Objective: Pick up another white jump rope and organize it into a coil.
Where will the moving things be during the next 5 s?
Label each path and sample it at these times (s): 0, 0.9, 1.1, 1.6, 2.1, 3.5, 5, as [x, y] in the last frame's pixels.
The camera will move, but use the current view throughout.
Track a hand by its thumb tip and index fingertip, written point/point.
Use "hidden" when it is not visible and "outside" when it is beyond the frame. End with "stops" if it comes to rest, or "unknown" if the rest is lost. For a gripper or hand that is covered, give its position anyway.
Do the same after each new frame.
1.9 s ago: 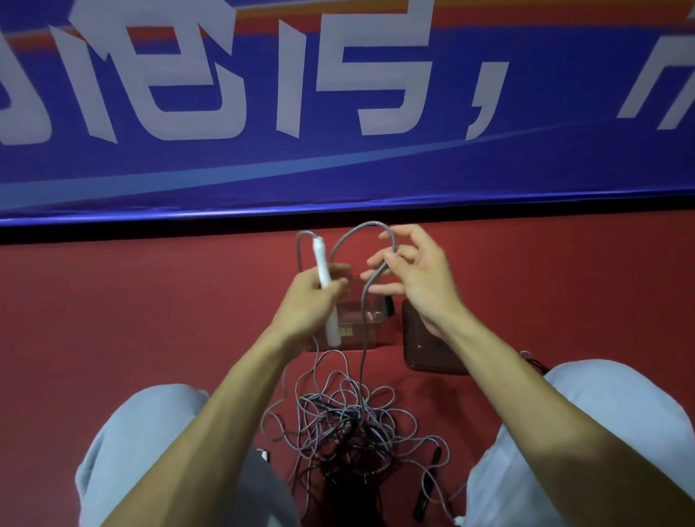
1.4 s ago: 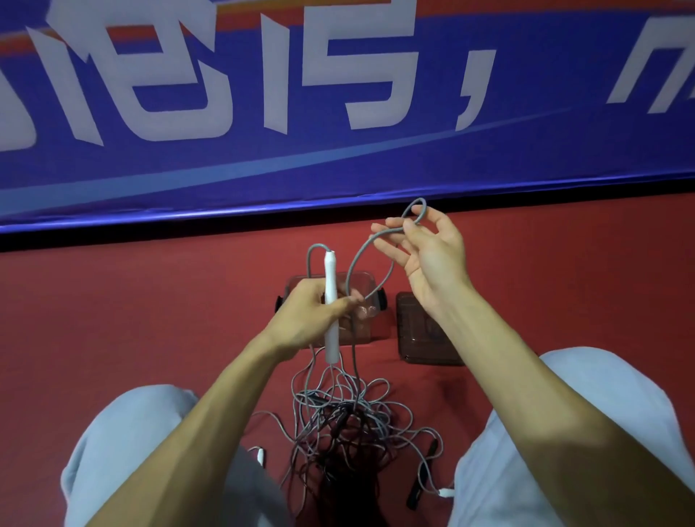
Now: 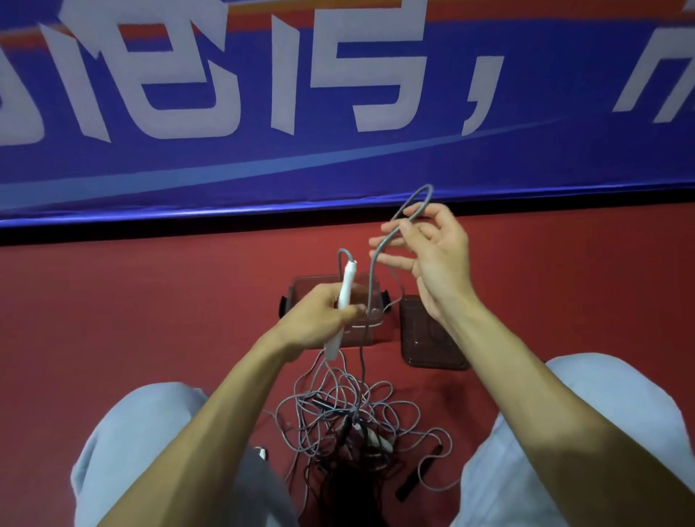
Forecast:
white-handled jump rope with gray cord: [344, 301] [315, 276] [302, 267] [300, 271] [354, 286] [372, 277] [332, 272]
left hand: [361, 306]/[371, 304] [326, 249]/[327, 251] [307, 236]/[312, 237] [301, 241]/[307, 241] [359, 303]/[364, 306] [373, 297]/[367, 298] [335, 265]/[323, 285]
right hand: [401, 223]/[405, 215] [374, 312]/[344, 298] [334, 334]/[324, 327] [371, 287]/[364, 286] [401, 256]/[394, 246] [404, 232]/[412, 256] [362, 281]/[363, 290]

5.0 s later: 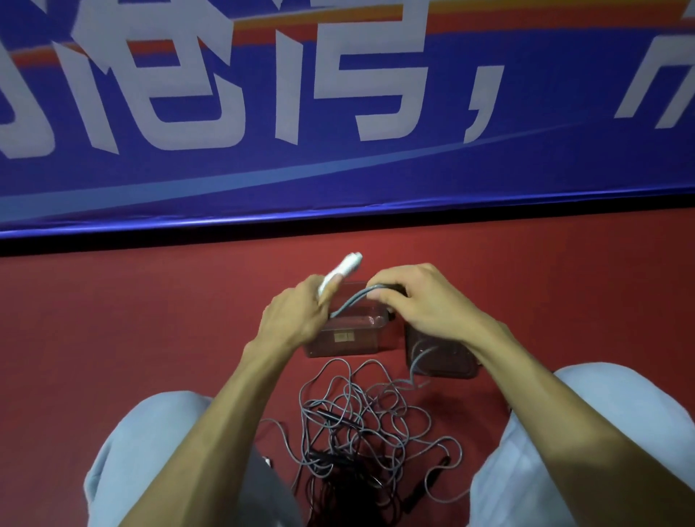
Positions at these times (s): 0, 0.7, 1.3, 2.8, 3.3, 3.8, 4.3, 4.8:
white-handled jump rope with gray cord: [337, 281] [378, 284] [350, 277] [384, 324] [356, 264] [355, 276] [375, 325] [372, 331]
left hand: [339, 275]/[328, 294] [344, 285]/[371, 272] [324, 274]/[332, 303] [367, 342]/[377, 312] [339, 283]/[354, 261] [348, 289]/[345, 280] [365, 315]/[340, 330] [363, 346]/[349, 333]
right hand: [367, 291]/[367, 299] [405, 264]/[400, 266] [367, 336]/[353, 331] [377, 302]/[390, 310] [385, 289]/[373, 294] [404, 334]/[391, 337] [382, 295]/[374, 292] [383, 304]/[394, 309]

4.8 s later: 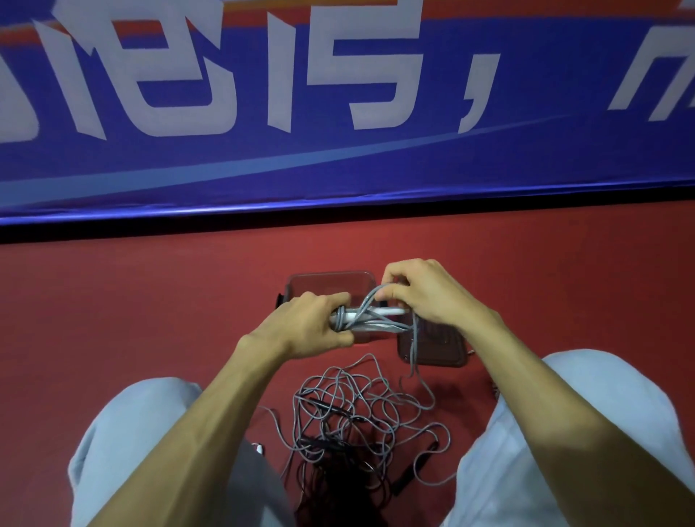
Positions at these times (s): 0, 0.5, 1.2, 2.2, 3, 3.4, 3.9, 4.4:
white-handled jump rope with gray cord: [362, 318] [371, 300] [336, 252] [377, 316] [338, 242] [331, 276] [376, 324] [358, 263]
left hand: [353, 334]/[338, 320] [357, 320]/[359, 307] [331, 271]/[315, 269] [375, 330]/[363, 320] [336, 252]/[326, 253] [327, 296]/[309, 279] [374, 340]/[344, 322] [338, 282]/[358, 254]
right hand: [373, 292]/[384, 297] [383, 273]/[383, 273] [377, 333]/[378, 326] [370, 277]/[375, 272] [383, 328]/[385, 331] [367, 302]/[368, 311] [374, 281]/[385, 278] [378, 265]/[373, 261]

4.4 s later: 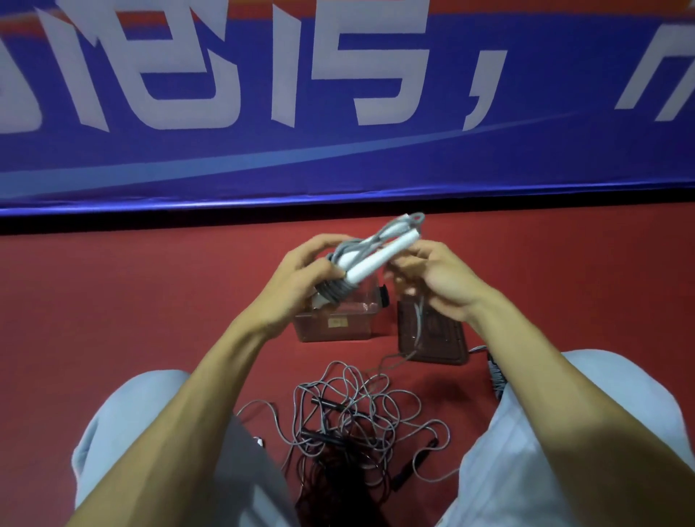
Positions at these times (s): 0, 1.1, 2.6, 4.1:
white-handled jump rope with gray cord: [363, 259] [363, 299] [334, 258] [334, 252]
left hand: [343, 277]/[363, 249] [343, 318]/[346, 296] [334, 270]/[330, 260] [331, 248]/[345, 229]
right hand: [383, 261]/[377, 257] [382, 272]/[372, 269] [388, 299]/[383, 297] [372, 269]/[383, 304]

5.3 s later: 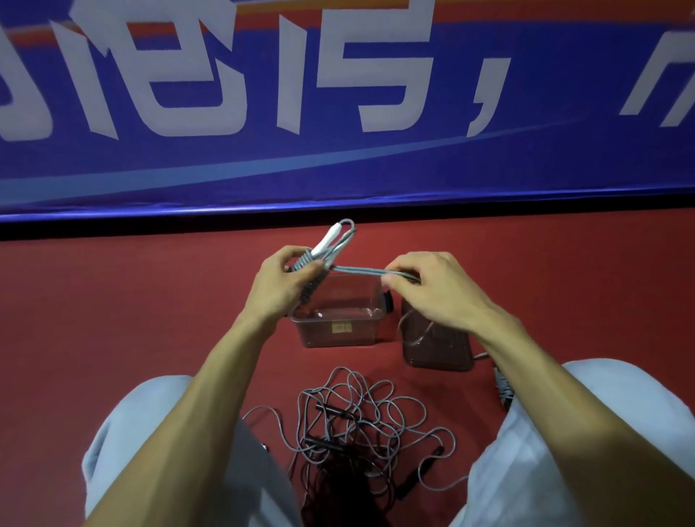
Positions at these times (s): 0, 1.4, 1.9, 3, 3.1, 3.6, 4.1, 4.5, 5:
white-handled jump rope with gray cord: [319, 259] [346, 269] [350, 293] [361, 287] [357, 284] [341, 277] [343, 286] [378, 329] [381, 306]
left hand: [324, 261]/[319, 255] [349, 261]/[359, 247] [355, 305]/[346, 276] [365, 280]/[377, 248] [363, 271]/[379, 252] [347, 255]/[342, 261] [351, 298]/[343, 273] [387, 348]/[383, 324] [396, 312]/[406, 300]
right hand: [385, 272]/[380, 282] [384, 287]/[391, 306] [371, 315]/[375, 321] [398, 274]/[414, 296] [393, 268]/[429, 298] [396, 270]/[411, 288] [383, 301]/[387, 313] [375, 295]/[373, 300] [403, 267]/[398, 275]

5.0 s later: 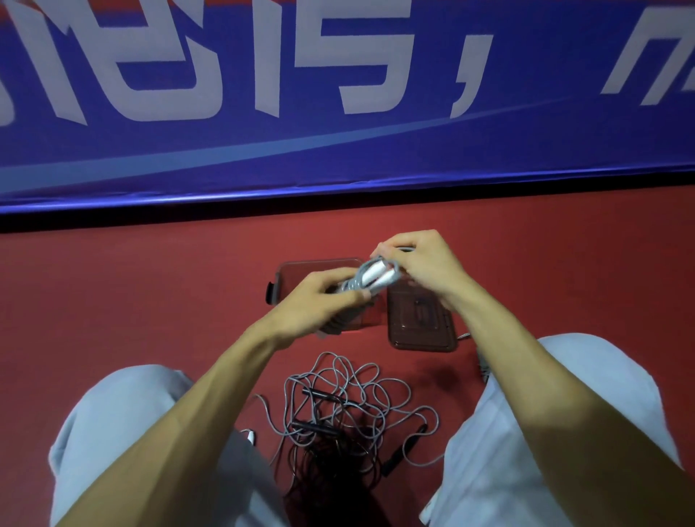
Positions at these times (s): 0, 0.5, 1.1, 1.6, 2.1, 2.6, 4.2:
white-handled jump rope with gray cord: [356, 289] [329, 277] [326, 280] [344, 287] [333, 287] [334, 285] [377, 306]
left hand: [371, 294]/[381, 283] [334, 252]/[352, 235] [332, 250]/[345, 262] [350, 255]/[365, 267] [339, 255]/[351, 273] [347, 262]/[356, 251] [375, 291]/[388, 286]
right hand: [378, 249]/[373, 257] [359, 264]/[360, 259] [372, 241]/[378, 211] [379, 225]/[387, 201] [363, 242]/[365, 228] [363, 254]/[369, 249] [389, 286]/[388, 292]

